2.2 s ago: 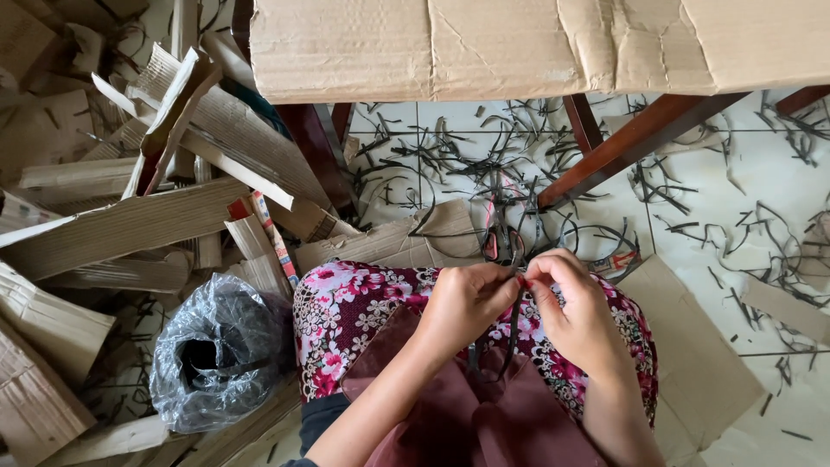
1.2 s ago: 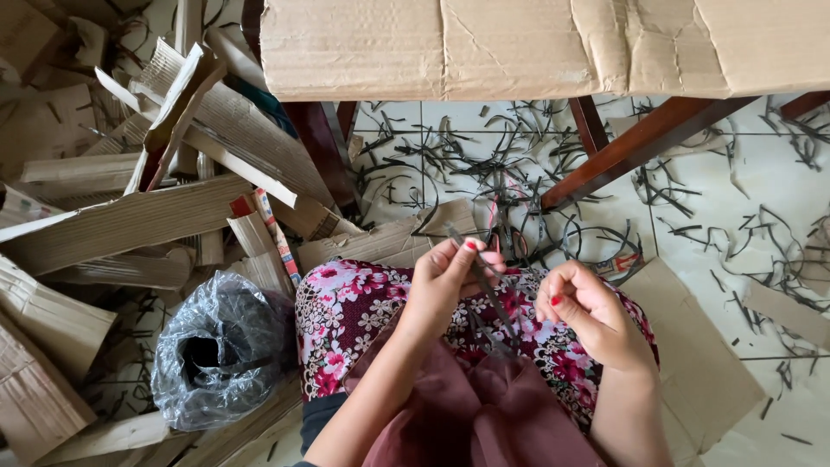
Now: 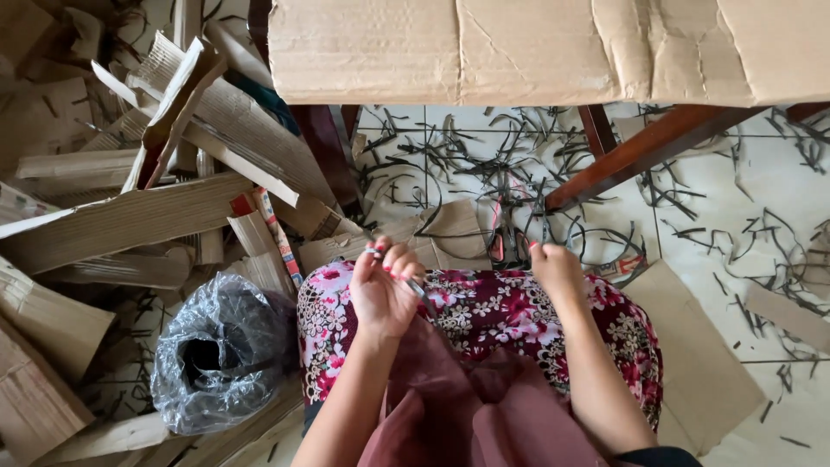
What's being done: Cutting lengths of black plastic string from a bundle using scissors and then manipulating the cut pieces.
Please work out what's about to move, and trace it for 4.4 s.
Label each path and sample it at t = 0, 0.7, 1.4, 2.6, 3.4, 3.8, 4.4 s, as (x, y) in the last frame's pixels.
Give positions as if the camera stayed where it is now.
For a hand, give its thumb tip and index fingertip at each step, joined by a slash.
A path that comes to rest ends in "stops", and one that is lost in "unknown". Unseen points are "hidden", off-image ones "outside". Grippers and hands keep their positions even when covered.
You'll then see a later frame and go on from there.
black plastic string piece: (412, 285) (431, 267) (508, 293) (529, 294) (539, 313) (542, 320) (545, 327)
left hand: (367, 244)/(374, 246) (436, 274)/(430, 268) (497, 270)/(498, 264) (532, 302)/(529, 288) (535, 321)/(533, 309) (538, 325)/(546, 289) (543, 322)/(541, 288)
right hand: (531, 250)/(536, 265) (436, 239)/(423, 218) (508, 276)/(510, 271) (535, 296)/(532, 296) (555, 309)/(553, 307) (559, 318)/(559, 312) (560, 329)/(565, 312)

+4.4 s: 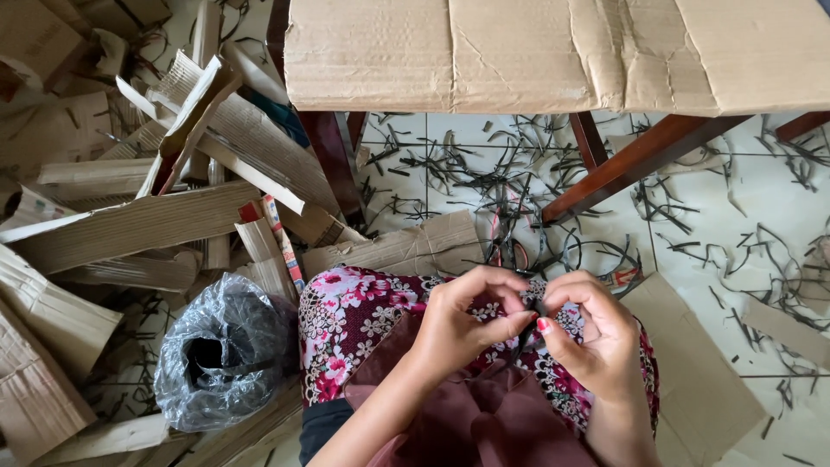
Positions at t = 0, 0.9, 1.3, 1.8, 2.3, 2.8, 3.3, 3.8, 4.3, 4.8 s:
black plastic string piece: (529, 324) (545, 329) (532, 331) (512, 305) (472, 286) (464, 311) (503, 291) (493, 298) (503, 279) (511, 295)
left hand: (526, 319)/(524, 286) (540, 335)/(535, 320) (523, 327)/(526, 314) (506, 302)/(509, 296) (435, 246)/(442, 246) (479, 319)/(475, 313) (467, 294)/(475, 302) (449, 261)/(456, 272) (484, 330)/(488, 292) (487, 315)/(508, 313)
right hand: (544, 326)/(548, 310) (551, 337)/(557, 325) (539, 331)/(545, 316) (523, 314)/(523, 317) (546, 304)/(543, 301) (536, 295)/(535, 279) (556, 274)/(561, 293) (522, 296)/(517, 313) (530, 277)/(550, 264) (526, 281)/(516, 273)

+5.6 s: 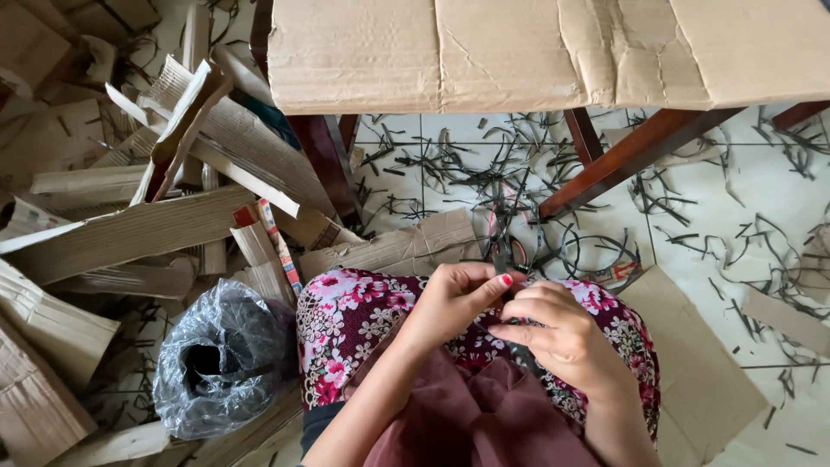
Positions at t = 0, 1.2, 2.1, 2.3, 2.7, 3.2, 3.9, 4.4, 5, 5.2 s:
black plastic string piece: (506, 275) (516, 298) (518, 303) (518, 303) (524, 304) (524, 303) (522, 301) (518, 304) (519, 301) (521, 298)
left hand: (506, 282)/(519, 283) (517, 296)/(520, 297) (521, 298)/(525, 297) (521, 297)/(524, 296) (520, 301)/(526, 300) (519, 310)/(519, 300) (514, 296)/(514, 292) (514, 299)/(511, 288) (515, 297)/(512, 292) (507, 292)/(503, 290)
right hand: (510, 341)/(492, 331) (518, 298)/(529, 294) (517, 298)/(531, 294) (518, 297)/(532, 295) (520, 302)/(527, 304) (526, 299)/(531, 302) (531, 302)/(535, 297) (524, 310)/(525, 302) (523, 309)/(526, 303) (531, 303)/(534, 302)

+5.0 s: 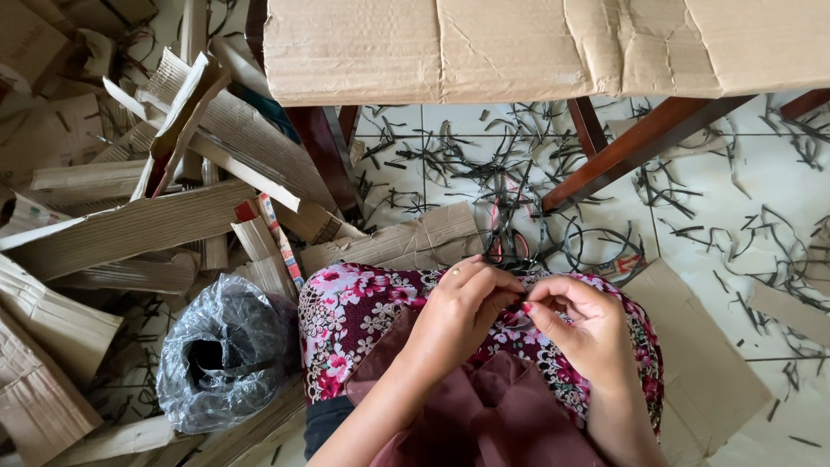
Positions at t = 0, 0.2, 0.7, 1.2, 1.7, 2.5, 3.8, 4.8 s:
black plastic string piece: (523, 298) (524, 295) (533, 300) (535, 301) (529, 302) (532, 301) (524, 311) (473, 311)
left hand: (518, 294)/(515, 289) (510, 289)/(506, 287) (534, 320)/(525, 277) (528, 324)/(532, 291) (511, 317)/(522, 294) (523, 308)/(518, 291) (514, 313)/(517, 299) (438, 252)/(442, 246)
right hand: (526, 307)/(529, 300) (534, 301)/(538, 299) (542, 292)/(549, 293) (546, 311)/(551, 293) (538, 314)/(539, 297) (541, 312)/(543, 296) (538, 321)/(538, 309) (529, 315)/(524, 323)

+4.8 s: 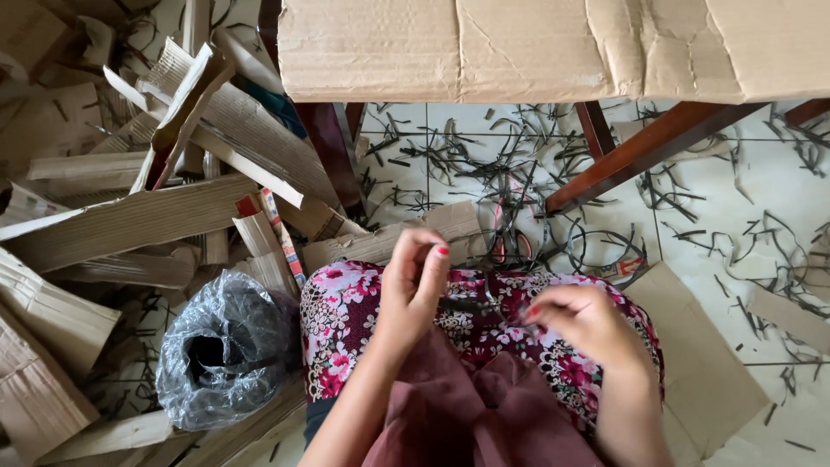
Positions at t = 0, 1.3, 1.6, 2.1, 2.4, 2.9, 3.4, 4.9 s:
black plastic string piece: (477, 307) (434, 225) (458, 250) (489, 245) (502, 239) (504, 240) (510, 283) (477, 306)
left hand: (444, 248)/(447, 243) (421, 260)/(422, 256) (470, 288)/(463, 252) (481, 305)/(485, 252) (488, 302)/(487, 249) (492, 305)/(492, 254) (500, 309)/(506, 282) (423, 238)/(430, 237)
right hand: (532, 312)/(527, 319) (550, 268)/(560, 289) (528, 275)/(542, 242) (483, 297)/(500, 280) (494, 297)/(508, 282) (490, 298)/(506, 284) (510, 294)/(518, 287) (529, 292)/(525, 294)

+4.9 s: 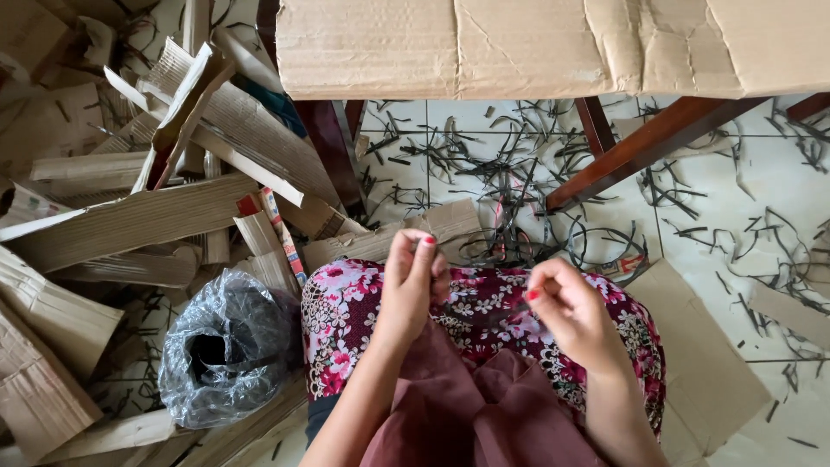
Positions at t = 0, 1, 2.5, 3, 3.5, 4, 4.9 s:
black plastic string piece: (477, 305) (452, 266) (489, 279) (474, 291) (496, 297) (484, 273) (489, 265)
left hand: (423, 237)/(430, 236) (358, 244)/(351, 242) (463, 253)/(467, 255) (418, 234)/(422, 239) (442, 285)/(438, 280) (394, 282)/(383, 286) (493, 295)/(489, 292)
right hand: (529, 291)/(525, 293) (652, 239)/(651, 251) (531, 281)/(526, 290) (517, 297)/(520, 285) (595, 246)/(597, 271) (587, 242)/(587, 263) (512, 277)/(508, 272)

